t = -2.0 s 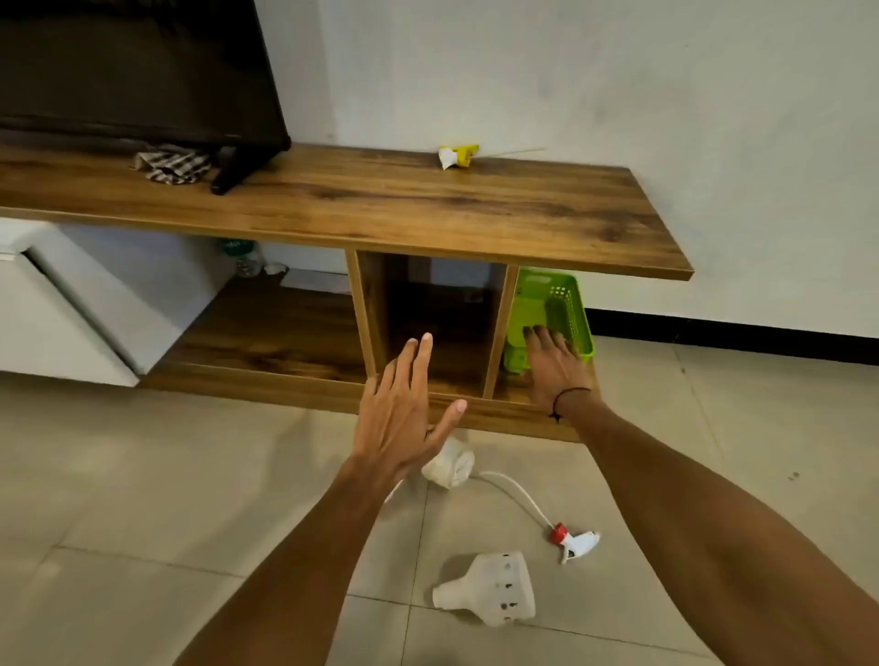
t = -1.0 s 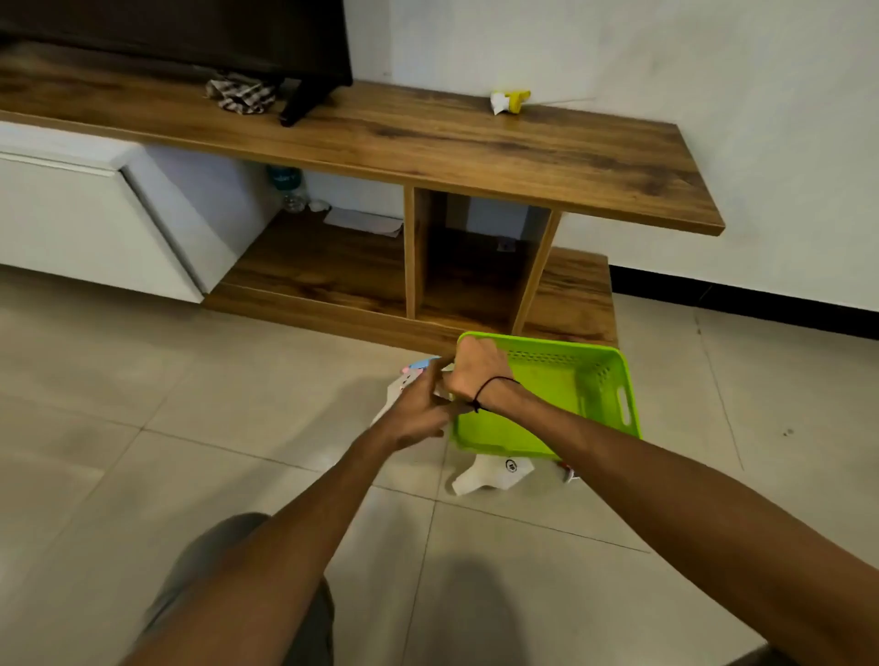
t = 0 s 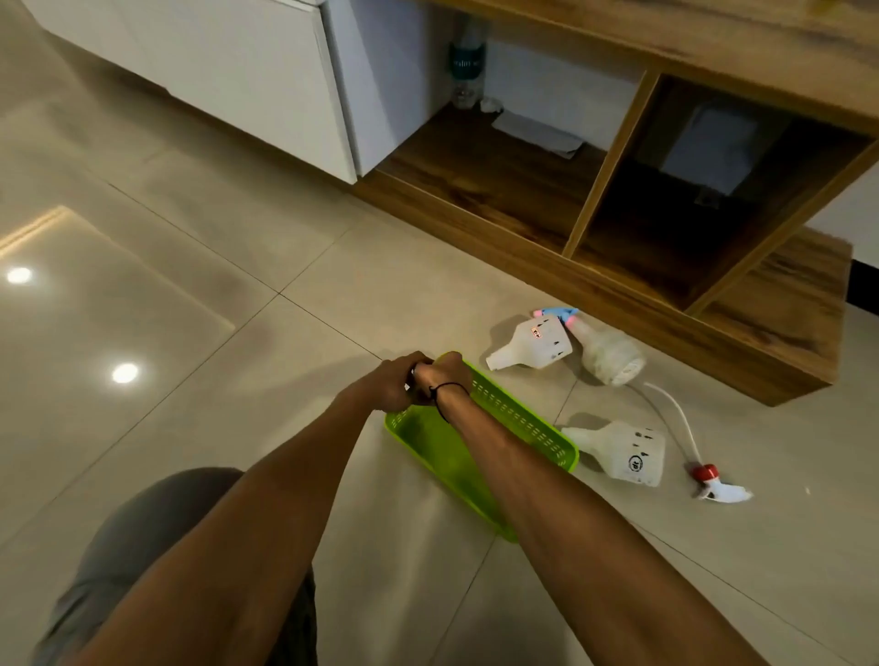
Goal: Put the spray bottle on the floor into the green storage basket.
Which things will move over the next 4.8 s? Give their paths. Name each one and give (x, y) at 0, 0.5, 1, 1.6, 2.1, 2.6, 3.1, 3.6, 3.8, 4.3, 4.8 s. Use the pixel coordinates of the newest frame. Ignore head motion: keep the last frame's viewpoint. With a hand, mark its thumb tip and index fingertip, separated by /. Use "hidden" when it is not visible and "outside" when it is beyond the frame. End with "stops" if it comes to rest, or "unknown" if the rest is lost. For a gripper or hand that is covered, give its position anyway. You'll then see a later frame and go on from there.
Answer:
translucent white bottle with printed face: (536, 343) (511, 350) (547, 332) (588, 380) (600, 400) (597, 392) (580, 377) (580, 380) (577, 376) (567, 364) (560, 362)
white spray head with red collar: (718, 488) (718, 488) (718, 488) (718, 488) (731, 479) (745, 469) (748, 458) (751, 428) (752, 427) (740, 443) (729, 441)
left hand: (420, 404)/(426, 371) (436, 354)/(433, 334) (534, 342)/(499, 363) (616, 391)/(578, 359) (623, 423)/(589, 373) (588, 429)/(587, 364) (571, 412)/(570, 344) (568, 414)/(575, 345) (566, 410)/(570, 341) (562, 399)/(555, 331) (556, 399)/(549, 331)
right hand: (416, 373)/(427, 378) (528, 361)/(513, 320) (534, 372)/(558, 314) (635, 409)/(663, 376) (703, 501)/(706, 454) (721, 465)/(726, 452) (719, 461)/(725, 447) (704, 437)/(710, 427) (703, 429)/(709, 419) (715, 434)/(723, 429) (710, 433)/(714, 424)

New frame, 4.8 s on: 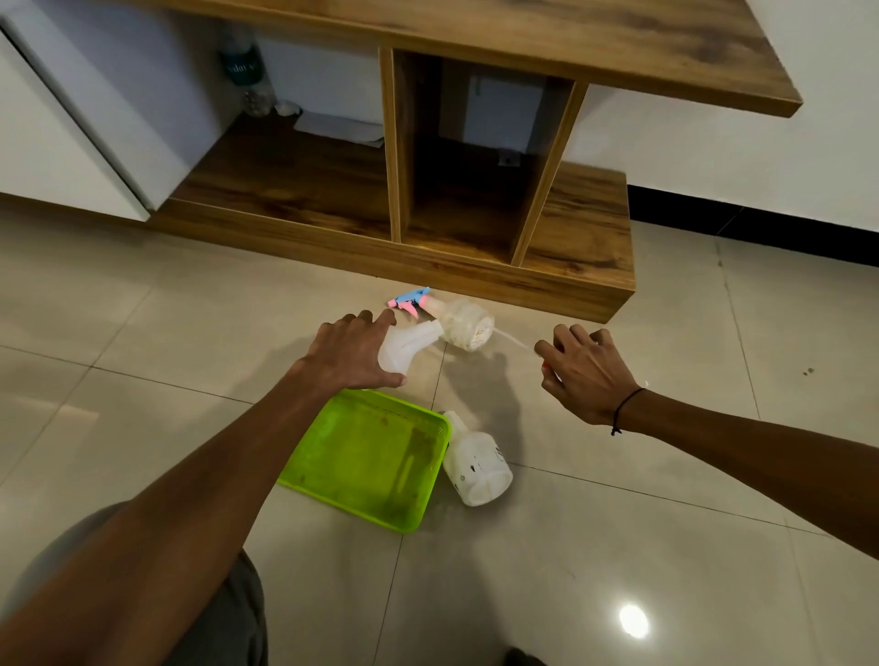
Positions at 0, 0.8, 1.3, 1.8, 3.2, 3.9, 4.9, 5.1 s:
translucent white bottle with printed face: (402, 346) (424, 367) (422, 362) (435, 354) (426, 337) (419, 342) (321, 389) (312, 395)
white spray head with red collar: (563, 367) (490, 365) (485, 366) (493, 363) (501, 349) (498, 358) (348, 337) (312, 343)
left hand: (411, 382)/(390, 319) (425, 406)/(427, 336) (405, 404)/(415, 334) (403, 397)/(418, 324) (416, 322)/(415, 300) (413, 384)/(421, 315) (324, 425)/(315, 357) (321, 430)/(303, 351)
right hand: (547, 365)/(552, 356) (484, 375)/(476, 353) (474, 366)/(478, 375) (457, 372)/(474, 344) (468, 354)/(479, 346) (466, 366)/(482, 380) (322, 352)/(350, 344) (289, 362)/(314, 348)

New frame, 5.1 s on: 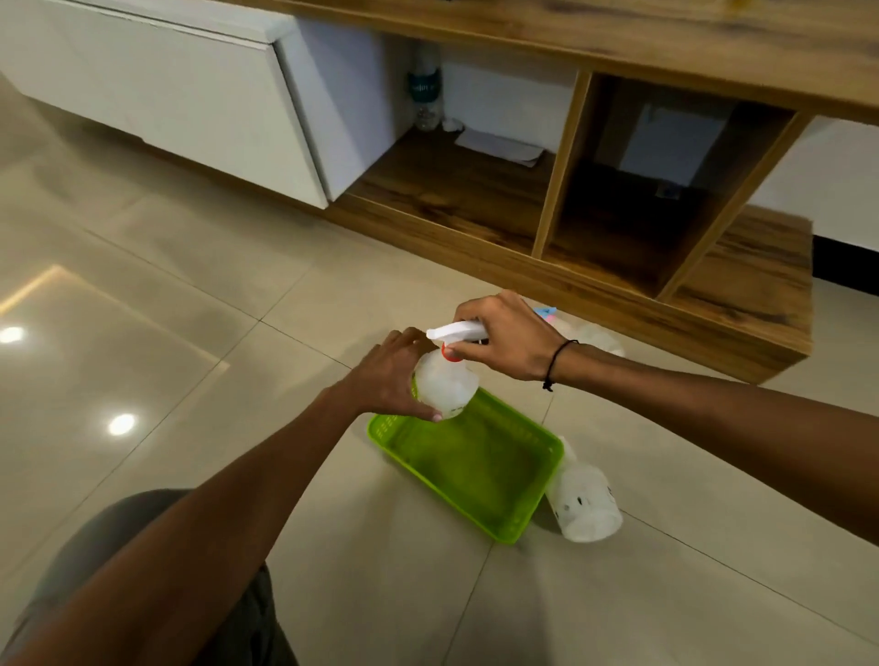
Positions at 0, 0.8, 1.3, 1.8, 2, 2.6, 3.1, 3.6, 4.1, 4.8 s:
white spray head with red collar: (456, 335) (433, 362) stops
spray bottle with blue and pink head: (591, 338) (591, 338) (572, 329) (525, 338) (493, 318) (507, 304) (504, 304) (508, 323) (489, 385) (446, 451)
left hand: (443, 419)/(438, 342) (405, 400)/(412, 355) (408, 359)/(416, 339) (403, 274)/(401, 287) (434, 252)/(439, 285) (431, 257)/(423, 294) (422, 259)/(414, 302) (429, 263)/(419, 305) (468, 329)/(460, 316) (450, 436)/(453, 425)
right hand: (439, 347)/(460, 340) (433, 332)/(452, 329) (553, 361)/(557, 318) (526, 379)/(521, 311) (516, 349)/(485, 297) (508, 314)/(520, 251) (495, 333)/(518, 261) (517, 283)/(495, 315) (482, 423)/(494, 351) (466, 469)/(470, 429)

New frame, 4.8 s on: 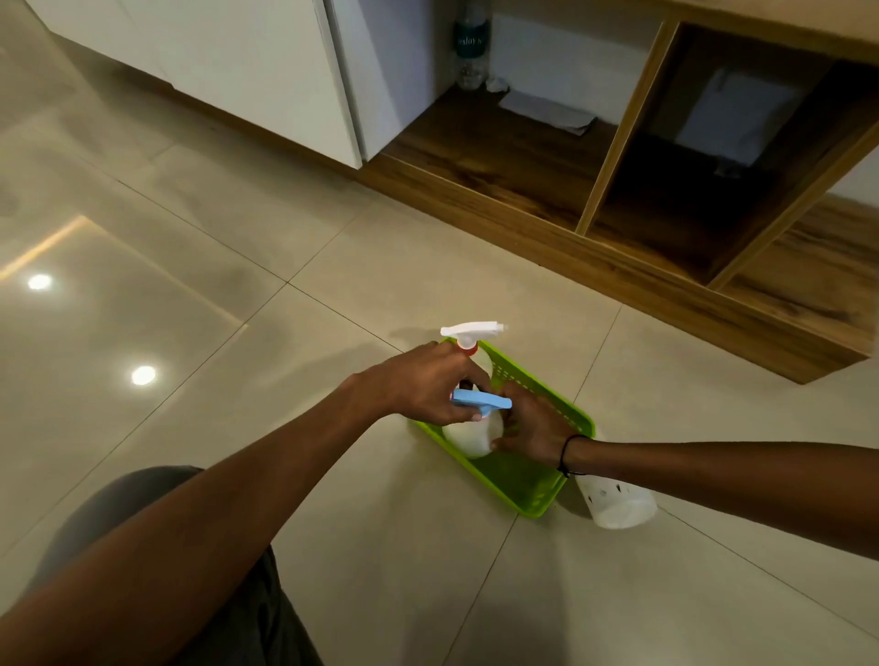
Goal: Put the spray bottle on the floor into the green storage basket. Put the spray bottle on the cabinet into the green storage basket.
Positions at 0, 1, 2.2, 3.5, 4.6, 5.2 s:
translucent white bottle with printed face: (618, 500) (618, 500) (618, 500) (618, 500) (622, 474) (648, 428)
yellow and white spray head: outside outside outside (748, 83) (594, 271) (605, 181)
left hand: (484, 413)/(487, 403) outside outside outside (705, 467)/(622, 483) (791, 411)/(657, 421)
right hand: (493, 446)/(499, 406) (685, 38)/(631, 39) outside (830, 19)/(823, 35) (609, 281)/(613, 271) (633, 167)/(642, 152)

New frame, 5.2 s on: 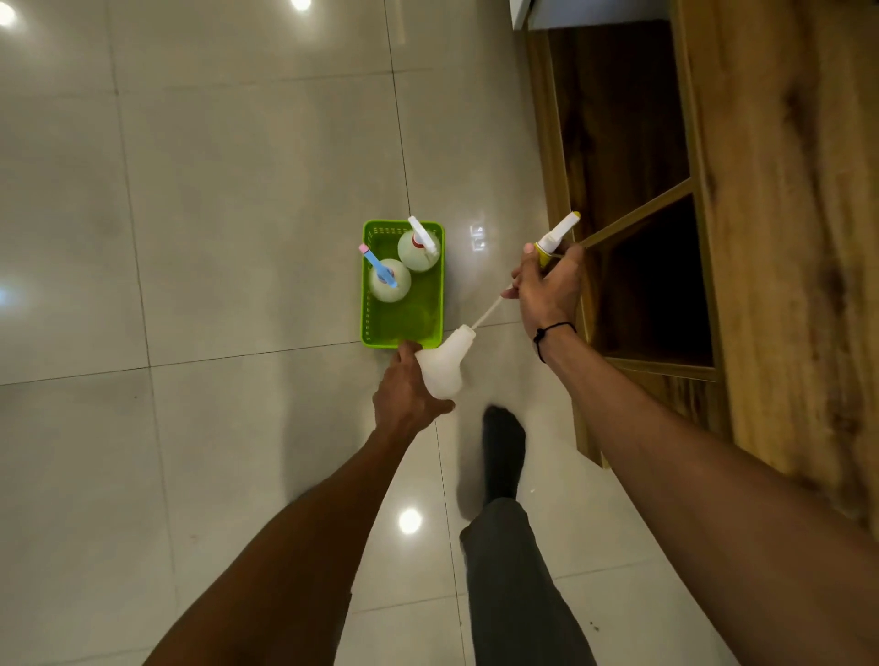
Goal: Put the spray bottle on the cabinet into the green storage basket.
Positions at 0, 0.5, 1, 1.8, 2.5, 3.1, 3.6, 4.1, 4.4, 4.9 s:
translucent white bottle with printed face: (442, 367) (442, 349) (441, 350) (440, 337) (435, 337) (442, 324) (434, 321) (414, 305) (411, 316) (476, 174)
yellow and white spray head: (556, 236) (486, 273) (502, 292) (537, 292) (528, 289) (531, 266) (489, 255) (438, 272) (417, 300) (481, 155)
left hand: (461, 408)/(417, 357) (464, 392)/(420, 333) (449, 395)/(424, 328) (427, 311)/(439, 328) (398, 312)/(429, 339) (439, 363)/(418, 313) (438, 357)/(412, 305) (413, 335)/(388, 311) (382, 328)/(363, 318) (379, 319)/(363, 302)
right hand: (530, 245)/(549, 243) (472, 307)/(481, 295) (480, 327)/(484, 304) (499, 313)/(507, 303) (488, 310)/(496, 295) (493, 285)/(502, 277) (458, 286)/(466, 274) (416, 296)/(432, 281) (413, 317)/(419, 300) (435, 333)/(434, 287)

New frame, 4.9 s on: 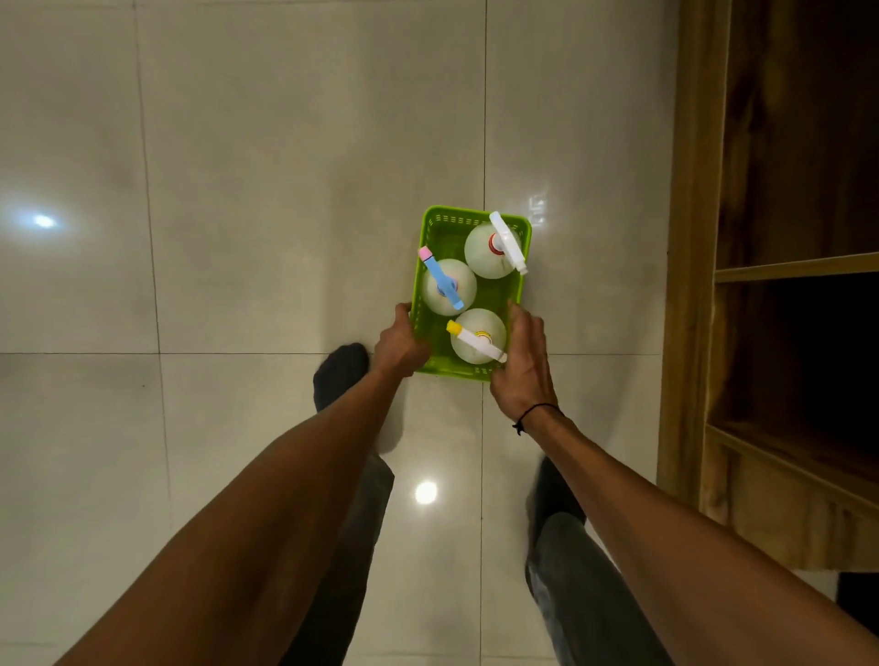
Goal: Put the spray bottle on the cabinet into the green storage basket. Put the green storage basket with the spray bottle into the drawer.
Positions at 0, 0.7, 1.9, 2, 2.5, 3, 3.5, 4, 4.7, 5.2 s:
green plastic basket: (470, 293) (498, 237) (573, 111) (577, 101) stops
left hand: (432, 339)/(413, 311) (455, 297)/(440, 262) (524, 183)/(505, 142) (509, 177)/(486, 137) outside outside outside outside outside/(493, 28) (521, 20)/(527, 101)
right hand: (505, 372)/(511, 309) (547, 286)/(542, 271) (646, 103)/(625, 138) (671, 74)/(659, 104) outside outside outside outside outside (660, 11)/(625, 66)

